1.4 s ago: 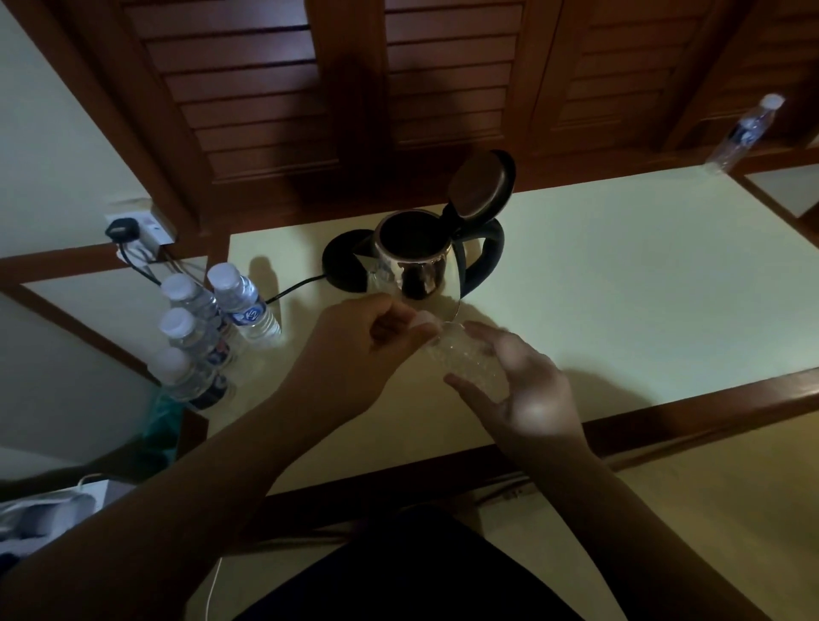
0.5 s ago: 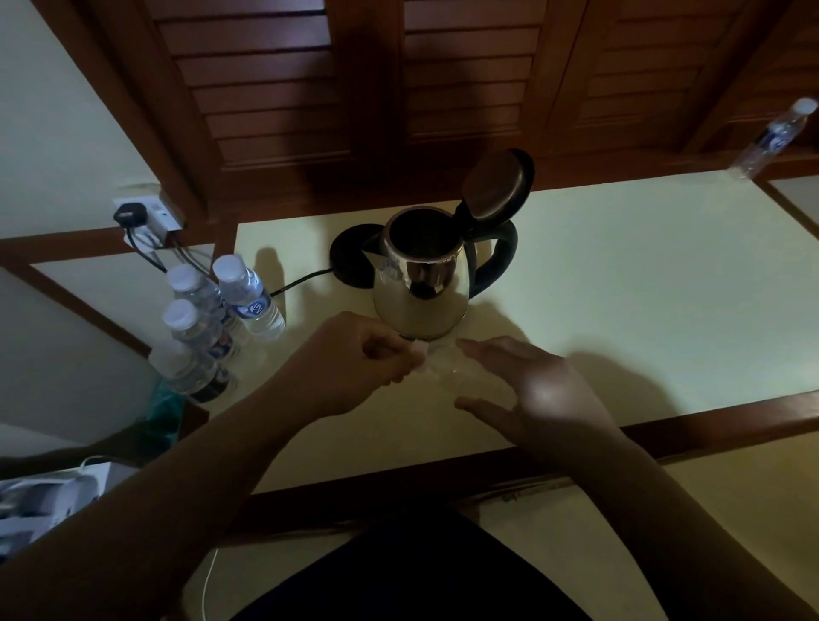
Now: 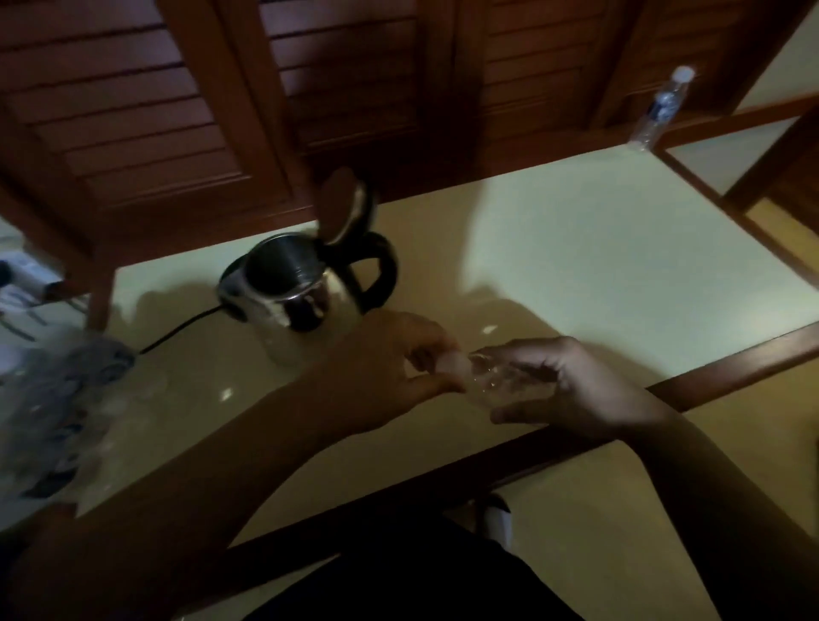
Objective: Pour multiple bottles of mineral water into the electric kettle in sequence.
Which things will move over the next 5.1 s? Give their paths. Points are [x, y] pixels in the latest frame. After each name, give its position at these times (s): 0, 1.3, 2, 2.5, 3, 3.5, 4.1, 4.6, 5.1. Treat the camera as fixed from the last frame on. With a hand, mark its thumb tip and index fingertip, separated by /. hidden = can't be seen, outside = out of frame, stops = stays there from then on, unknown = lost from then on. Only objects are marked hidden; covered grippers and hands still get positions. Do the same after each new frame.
clear plastic bottle without label: [496, 380] [683, 123] stops
water bottle with blue label: [24, 473] [24, 473] [24, 473] [24, 473] [24, 473] [42, 479] [249, 433] [305, 430] [319, 433]
white bottle cap: [452, 368] [696, 96] stops
white bottle cap: outside outside outside outside outside outside [208, 417] [259, 423] [284, 428]
left hand: [468, 377]/[459, 359] [638, 208]/[597, 169] [622, 204]/[591, 168] [498, 265]/[485, 257] outside outside [225, 413]/[196, 397] [253, 435]/[268, 398] [295, 432]/[282, 400]
right hand: [492, 412]/[469, 359] [663, 145]/[684, 124] [687, 138]/[735, 111] [493, 265]/[477, 241] [96, 513]/[71, 439] [16, 521]/[14, 462] [229, 461]/[221, 408] [293, 470]/[277, 407] [317, 476]/[304, 417]

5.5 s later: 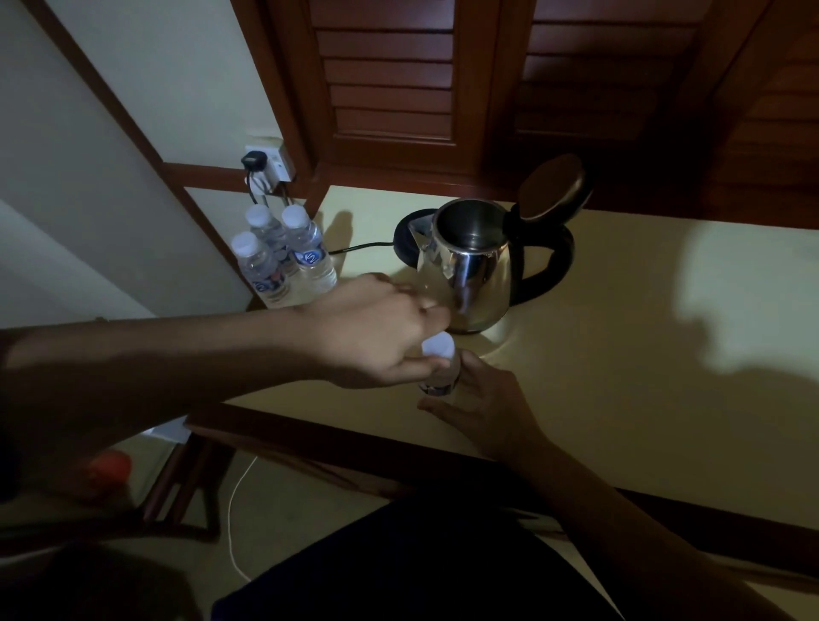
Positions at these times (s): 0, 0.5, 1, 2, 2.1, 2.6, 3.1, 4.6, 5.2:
water bottle with blue label: [439, 371] [439, 367] [493, 355] [501, 263] [500, 260] [492, 249] [489, 242] [476, 352] [459, 354]
white bottle cap: [438, 346] [438, 339] [399, 367] hidden hidden hidden hidden hidden [446, 320]
left hand: [452, 364]/[433, 330] [439, 351]/[453, 319] [406, 381]/[405, 355] [440, 268]/[424, 215] [439, 265]/[426, 213] [437, 270]/[431, 246] [436, 269]/[431, 243] [406, 378]/[416, 345] [463, 341]/[473, 310]
right hand: [424, 403]/[435, 364] [422, 399]/[435, 358] [472, 382]/[498, 332] [485, 299]/[515, 235] [486, 295]/[514, 229] [481, 281]/[503, 219] [489, 275]/[515, 209] [446, 383]/[484, 355] [436, 369]/[471, 340]

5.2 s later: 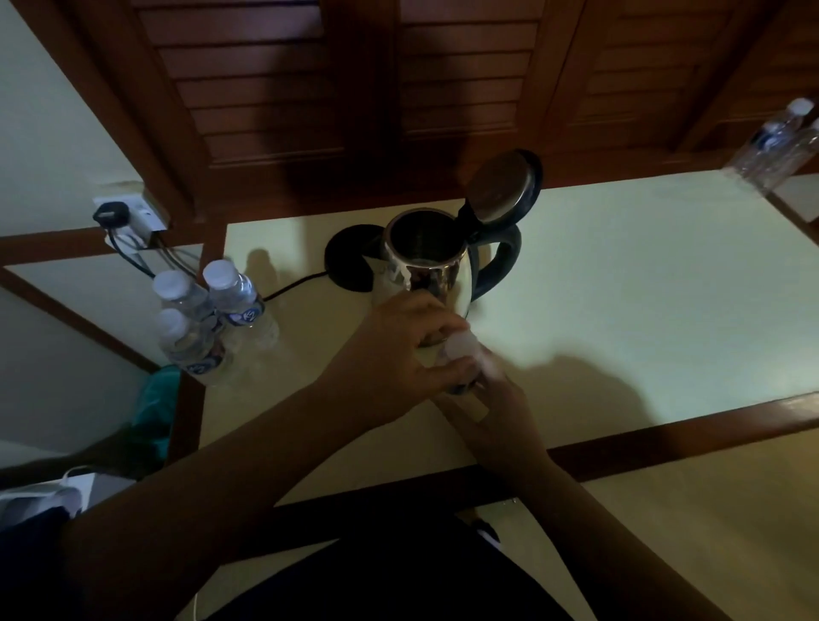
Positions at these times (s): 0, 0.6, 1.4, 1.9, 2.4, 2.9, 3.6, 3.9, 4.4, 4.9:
water bottle with blue label: [461, 370] [457, 365] [513, 364] [736, 295] [818, 203] [798, 180] stops
white bottle cap: [461, 346] [445, 339] [530, 335] [798, 263] outside outside outside hidden hidden hidden
left hand: [470, 358]/[464, 324] [469, 342]/[448, 326] [498, 379]/[501, 335] [682, 311]/[675, 264] [741, 243]/[718, 210] [737, 245]/[713, 216] [730, 261]/[715, 228] [581, 328]/[562, 310] [144, 364]/[102, 329] [186, 352]/[167, 318]
right hand: [438, 392]/[455, 350] [446, 390]/[459, 332] [494, 390]/[508, 355] [719, 307]/[754, 290] [809, 215]/outside [790, 197]/outside [770, 233]/[778, 211] [568, 322]/[565, 310] [236, 403]/[241, 346] [184, 398]/[228, 356]

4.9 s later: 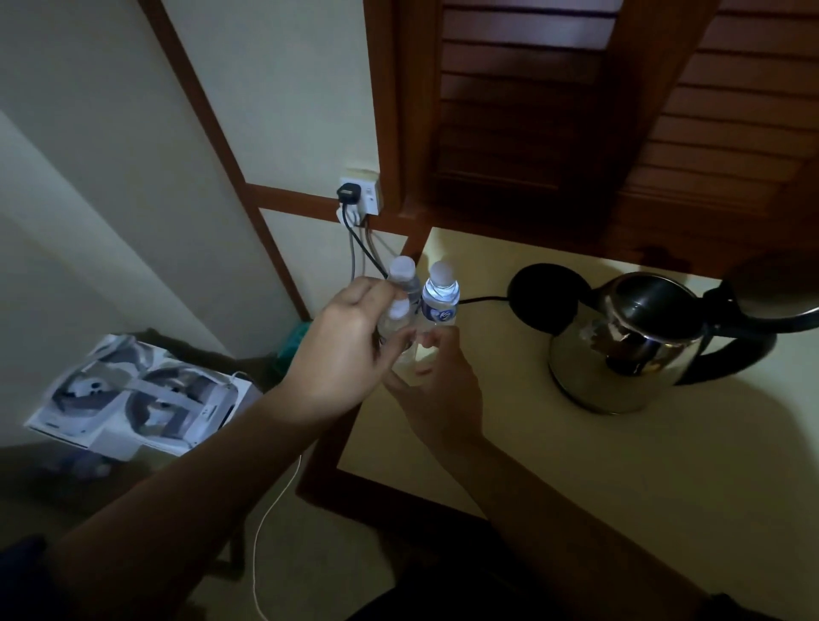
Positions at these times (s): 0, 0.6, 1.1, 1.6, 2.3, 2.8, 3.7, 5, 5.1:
water bottle with blue and red label: [399, 335] [582, 448] [636, 457] [626, 443] [627, 445] [642, 449] [741, 382] [740, 363] [740, 363]
white bottle cap: [397, 307] [607, 434] [684, 454] [678, 434] [698, 442] [608, 433] [559, 468] stops
left hand: [406, 331]/[402, 297] [610, 446]/[625, 412] [687, 462]/[697, 433] [702, 453]/[672, 410] [702, 452]/[692, 419] [619, 443]/[594, 425] [634, 370]/[610, 307] [627, 370]/[599, 322] [624, 371]/[601, 324]
right hand: [380, 365]/[422, 345] [559, 470]/[590, 415] [625, 479]/[657, 427] [613, 468]/[644, 428] [622, 471]/[638, 421] [639, 479]/[656, 434] [710, 410]/[774, 358] [730, 391]/[767, 338] [729, 394]/[773, 341]

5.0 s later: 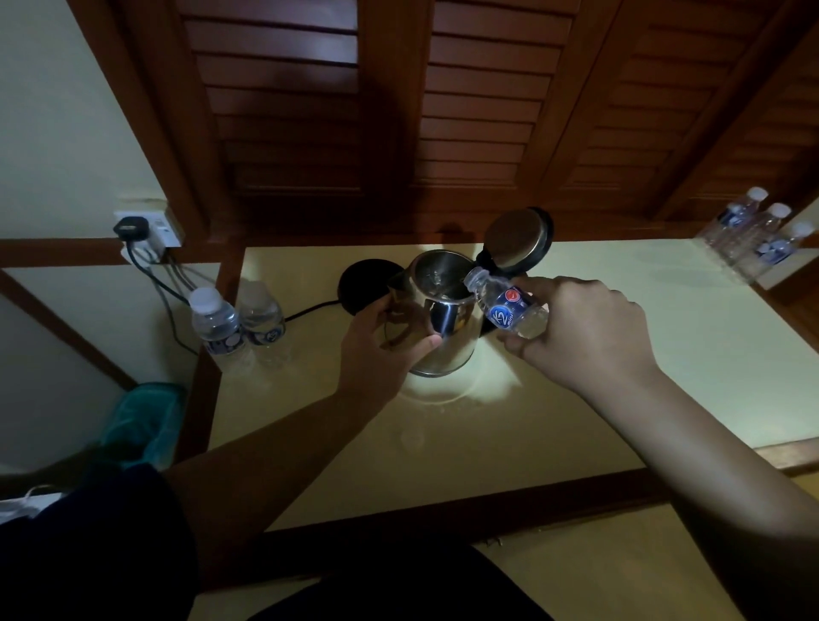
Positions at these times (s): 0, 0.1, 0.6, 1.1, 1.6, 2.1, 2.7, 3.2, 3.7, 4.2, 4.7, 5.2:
water bottle with blue and red label: [507, 305] [507, 304] [502, 296] [495, 284] [485, 276] [486, 261] [500, 405] [498, 405] [497, 408] [504, 409] [505, 403] [511, 407]
white bottle cap: [411, 437] [411, 437] [411, 437] [411, 437] [411, 437] [411, 437] [452, 411] [500, 380] [514, 391] [525, 393] [526, 385] [527, 392]
left hand: [439, 335]/[410, 302] [438, 337]/[411, 303] [436, 335]/[411, 301] [434, 337]/[408, 299] [434, 337]/[409, 301] [432, 339]/[408, 303] [434, 460]/[426, 405] [498, 385]/[498, 358] [527, 404]/[505, 375] [513, 402]/[530, 381] [517, 391]/[521, 367] [510, 398]/[512, 383]
right hand: [503, 328]/[515, 281] [503, 330]/[518, 283] [513, 320]/[524, 274] [504, 290]/[497, 252] [503, 270]/[496, 247] [497, 281]/[494, 235] [470, 434]/[495, 395] [466, 430]/[494, 395] [465, 428]/[490, 389] [466, 427]/[493, 385] [468, 420]/[494, 377] [478, 427]/[498, 379]

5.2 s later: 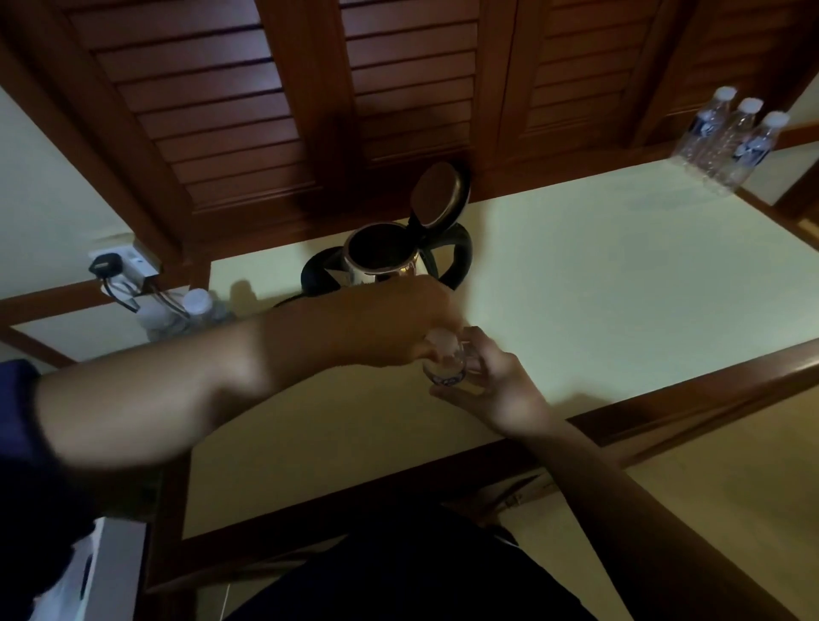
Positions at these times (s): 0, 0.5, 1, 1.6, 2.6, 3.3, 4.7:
water bottle with blue and red label: [445, 361] [608, 317] [747, 212] [704, 134] [696, 124] [728, 102] hidden
white bottle cap: [442, 342] [627, 289] [766, 187] [721, 105] [719, 93] [737, 80] hidden
left hand: [450, 353]/[455, 339] [565, 309]/[564, 252] [659, 242]/[640, 206] [659, 212]/[636, 190] [688, 159]/[661, 149] [627, 211]/[613, 195] [159, 337]/[145, 319]
right hand: [437, 389]/[449, 338] [575, 339]/[602, 308] [711, 242]/[734, 222] [673, 165]/[697, 149] [706, 226]/[702, 201] [655, 231]/[641, 218] [206, 384]/[213, 357]

